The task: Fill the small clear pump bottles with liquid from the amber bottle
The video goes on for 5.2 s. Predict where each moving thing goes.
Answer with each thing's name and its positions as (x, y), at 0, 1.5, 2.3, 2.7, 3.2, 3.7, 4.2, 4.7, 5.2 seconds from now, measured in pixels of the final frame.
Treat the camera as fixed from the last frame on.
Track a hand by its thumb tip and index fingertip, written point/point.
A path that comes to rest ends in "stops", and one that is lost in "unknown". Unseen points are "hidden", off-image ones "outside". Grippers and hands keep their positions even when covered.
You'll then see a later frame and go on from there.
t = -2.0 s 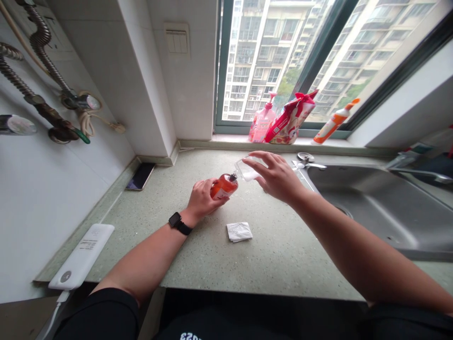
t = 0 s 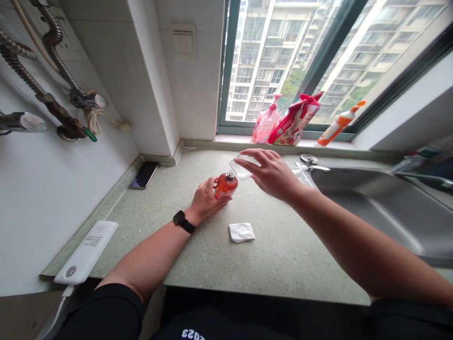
small clear square bottle: (243, 168) (235, 167) (231, 166) (230, 166) (229, 166) (231, 166) (232, 167) (245, 167) (254, 185)
left hand: (232, 199)/(221, 180) (230, 198)/(219, 181) (231, 198)/(218, 182) (231, 198)/(218, 182) (230, 197)/(218, 182) (230, 197)/(217, 182) (229, 198)/(217, 182) (228, 196)/(217, 179) (222, 191)/(210, 172)
right hand: (253, 171)/(233, 161) (243, 168)/(223, 163) (237, 165)/(223, 164) (234, 166)/(222, 166) (233, 166)/(220, 165) (231, 166)/(219, 167) (241, 163)/(222, 161) (248, 175)/(241, 153) (254, 189)/(255, 176)

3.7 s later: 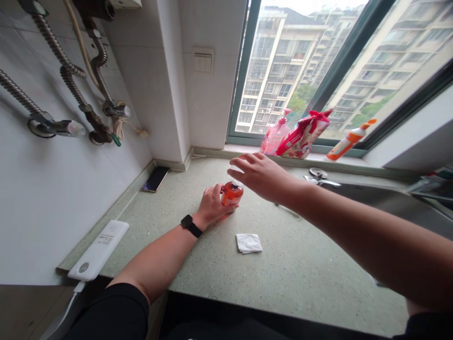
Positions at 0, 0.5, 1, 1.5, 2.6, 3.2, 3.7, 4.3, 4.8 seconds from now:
small clear square bottle: (242, 176) (243, 176) (255, 178) (262, 195) (249, 207) (250, 210) (245, 210) (245, 214) (244, 216)
white pump head with tube: hidden (294, 209) (294, 209) (294, 209) hidden (291, 196) (277, 206) (265, 211) (262, 212)
left hand: (238, 207)/(226, 190) (237, 207)/(226, 190) (237, 205)/(226, 187) (230, 199)/(220, 180) (249, 222)/(240, 201) (249, 223)/(241, 201) (248, 224)/(241, 200) (250, 228)/(244, 202) (251, 229)/(246, 204)
right hand: (242, 176)/(231, 176) (252, 173)/(233, 170) (257, 186)/(251, 164) (263, 200)/(263, 186) (280, 199)/(279, 188) (284, 202)/(286, 197) (273, 212)/(272, 204) (261, 216)/(263, 207) (260, 218)/(260, 205)

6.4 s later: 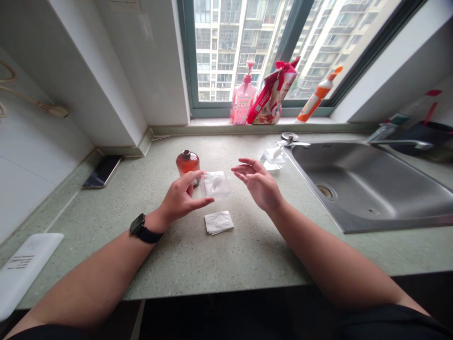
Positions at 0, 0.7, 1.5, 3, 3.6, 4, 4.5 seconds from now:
amber bottle: (188, 165) (188, 165) (188, 165) (188, 165) (188, 165) (188, 169) (177, 163)
small clear square bottle: (215, 186) (218, 188) (218, 197) (144, 163) stops
white pump head with tube: (219, 181) (222, 186) (227, 193) (136, 154) stops
folded white tissue: (219, 222) (219, 222) (219, 222) (219, 222) (219, 222) (218, 223) (240, 169)
left hand: (215, 201)/(207, 175) (215, 204)/(211, 176) (223, 215)/(215, 185) (152, 171)/(132, 166) (146, 153)/(142, 153) (198, 180)/(187, 162) (190, 173)/(177, 161)
right hand: (246, 177)/(239, 162) (228, 194)/(223, 177) (222, 198)/(228, 193) (248, 166)/(245, 166) (252, 163)/(250, 160) (220, 216)/(216, 213) (247, 170)/(244, 165)

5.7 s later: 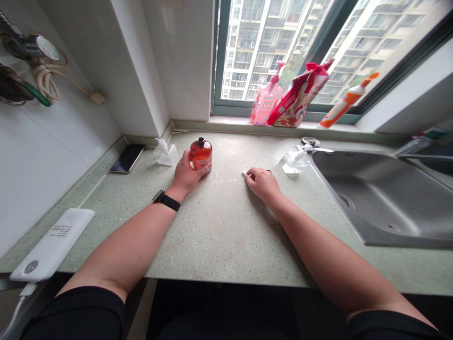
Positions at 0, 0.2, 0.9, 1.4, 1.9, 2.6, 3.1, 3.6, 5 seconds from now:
amber bottle: (201, 155) (199, 155) (190, 150) (190, 149) (193, 151) (205, 158) (213, 161) (202, 155) (217, 163)
folded white tissue: (245, 175) (233, 175) (214, 166) (206, 188) (213, 182) (224, 177) (228, 170) (235, 192) (230, 217)
small clear square bottle: (294, 163) (294, 163) (294, 163) (294, 163) (294, 163) (294, 163) (294, 163) (294, 163) (288, 152)
white pump head with tube: (302, 153) (302, 153) (302, 153) (302, 153) (302, 153) (302, 153) (302, 153) (302, 153) (301, 140)
left hand: (209, 166)/(197, 154) (209, 165)/(196, 153) (203, 156)/(188, 149) (202, 155)/(188, 149) (205, 158)/(190, 149) (216, 170)/(202, 153) (219, 176)/(212, 152) (211, 167)/(199, 147) (209, 170)/(209, 181)
right hand: (246, 176)/(245, 180) (236, 176)/(234, 179) (217, 164)/(215, 166) (211, 189)/(208, 193) (219, 182)/(216, 186) (220, 166)/(224, 170) (226, 159)/(228, 162) (232, 185)/(235, 186) (281, 157)/(304, 138)

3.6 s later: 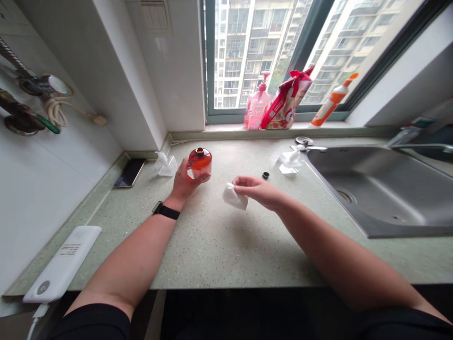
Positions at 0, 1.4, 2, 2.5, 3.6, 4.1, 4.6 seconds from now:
amber bottle: (200, 164) (214, 170) stops
folded white tissue: (235, 196) (232, 222) stops
small clear square bottle: (289, 163) (281, 154) (233, 185) (230, 191) stops
white pump head with tube: (295, 154) (293, 142) (241, 174) (246, 179) (247, 178) (244, 175) (251, 173)
left hand: (210, 174)/(197, 156) (208, 178)/(209, 189) (242, 209)/(229, 176) (239, 205)/(229, 176) (240, 205)/(231, 180) stops
right hand: (231, 190)/(234, 191) (275, 160)/(295, 140) (228, 198)/(238, 171) (235, 188)/(236, 181) (241, 194)/(235, 182) (243, 186)/(241, 179) (247, 181)/(243, 175)

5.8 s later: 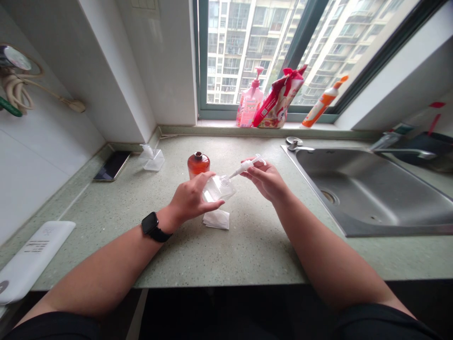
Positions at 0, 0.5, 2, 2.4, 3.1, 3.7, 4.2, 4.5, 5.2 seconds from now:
amber bottle: (199, 165) (199, 165) (199, 165) (199, 165) (199, 170) (203, 169) (208, 173) stops
small clear square bottle: (219, 190) (218, 189) (220, 187) (220, 182) (233, 168) (240, 162) stops
white pump head with tube: (249, 164) (249, 174) (277, 172) stops
left hand: (223, 202)/(215, 175) (222, 202)/(215, 175) (222, 201)/(215, 175) (224, 199)/(210, 170) (208, 182)/(192, 155) (206, 182)/(198, 158) (205, 185)/(205, 160) (204, 186)/(205, 161) (210, 187)/(205, 162)
right hand: (247, 168)/(244, 165) (249, 181)/(247, 175) (268, 167)/(267, 160) (234, 196)/(226, 166) (231, 182)/(235, 162) (237, 175)/(246, 154) (235, 177)/(243, 155) (235, 179)/(240, 157) (239, 176)/(249, 148)

